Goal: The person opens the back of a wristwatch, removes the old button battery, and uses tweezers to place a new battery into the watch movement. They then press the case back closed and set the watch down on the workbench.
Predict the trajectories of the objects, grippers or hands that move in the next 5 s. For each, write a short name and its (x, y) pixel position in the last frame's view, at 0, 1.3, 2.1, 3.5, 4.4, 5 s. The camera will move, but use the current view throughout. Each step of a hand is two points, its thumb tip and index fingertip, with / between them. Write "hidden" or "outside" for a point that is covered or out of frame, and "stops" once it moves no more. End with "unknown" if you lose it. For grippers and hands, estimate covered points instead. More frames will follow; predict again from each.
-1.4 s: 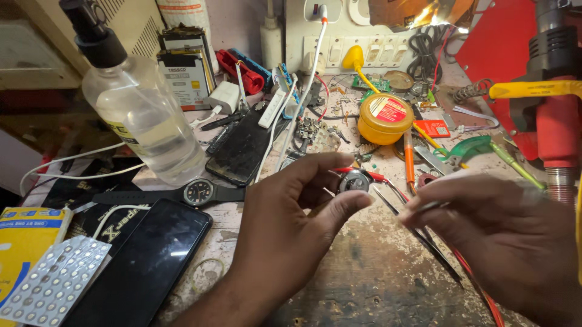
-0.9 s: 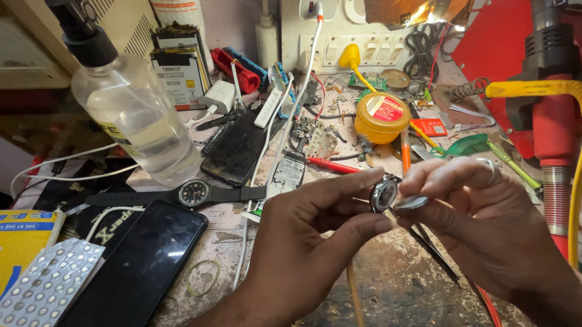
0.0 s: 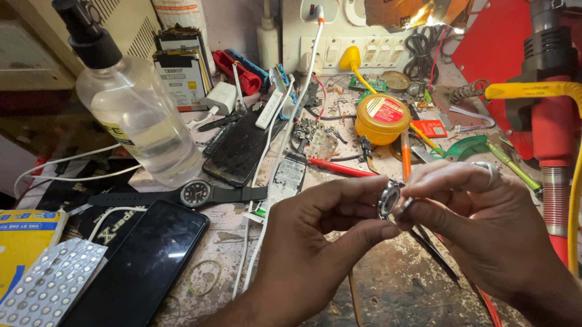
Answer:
small wristwatch with thin black, tan-lined strap: (389, 200) (389, 205) (389, 206) (391, 215) (382, 222) (385, 204)
round silver watch case back: (405, 206) (395, 203) (392, 204) hidden hidden hidden
left hand: (386, 229)/(384, 184) (389, 234)/(390, 195) (388, 224)/(386, 197) (381, 227)/(380, 207) (375, 207)/(380, 187) (372, 215)/(374, 194)
right hand: (417, 211)/(416, 197) (413, 212)/(412, 200) (411, 216)/(431, 206) (401, 236)/(386, 221) (399, 227)/(392, 202) (410, 211)/(386, 207)

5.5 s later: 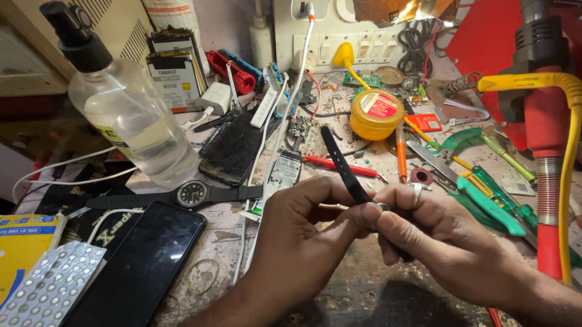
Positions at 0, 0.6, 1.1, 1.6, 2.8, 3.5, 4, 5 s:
small wristwatch with thin black, tan-lined strap: (376, 211) (327, 211) (326, 219) (338, 239) (125, 204) (168, 190) stops
blister sheet of button batteries: (52, 284) (52, 284) (52, 284) (52, 284) (52, 284) (76, 265) (85, 262) (86, 251)
left hand: (375, 212)/(371, 211) (331, 187)/(317, 174) (337, 206)/(325, 173) (345, 222)/(347, 193) (153, 168)/(170, 151) (97, 261)/(81, 222) (109, 258)/(77, 222) (85, 274)/(73, 228)
right hand: (381, 225)/(373, 223) (358, 212)/(349, 195) (347, 207)/(348, 199) (378, 175)/(380, 173) (367, 184)/(364, 173) (364, 185)/(357, 171) (355, 186)/(350, 176) (350, 200)/(340, 191)

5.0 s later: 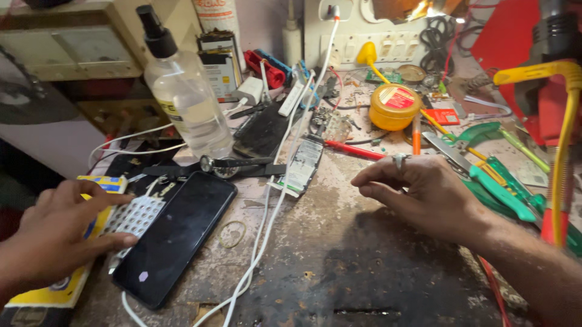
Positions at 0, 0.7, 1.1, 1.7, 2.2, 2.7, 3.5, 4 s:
blister sheet of button batteries: (133, 222) (319, 203) (344, 199) (354, 209) (344, 204) (350, 208) (354, 218) (356, 217)
left hand: (130, 241)/(123, 202) (326, 200)/(322, 163) (360, 195)/(356, 163) (371, 205)/(365, 172) (360, 190)/(356, 170) (361, 201)/(361, 182) (364, 207)/(365, 188) (373, 212)/(376, 190)
right hand: (367, 189)/(358, 181) (385, 174)/(376, 160) (384, 189)/(379, 172) (382, 191)/(388, 175) (387, 198)/(371, 188) (393, 192)/(389, 175) (395, 205)/(381, 193) (398, 206)/(393, 194)

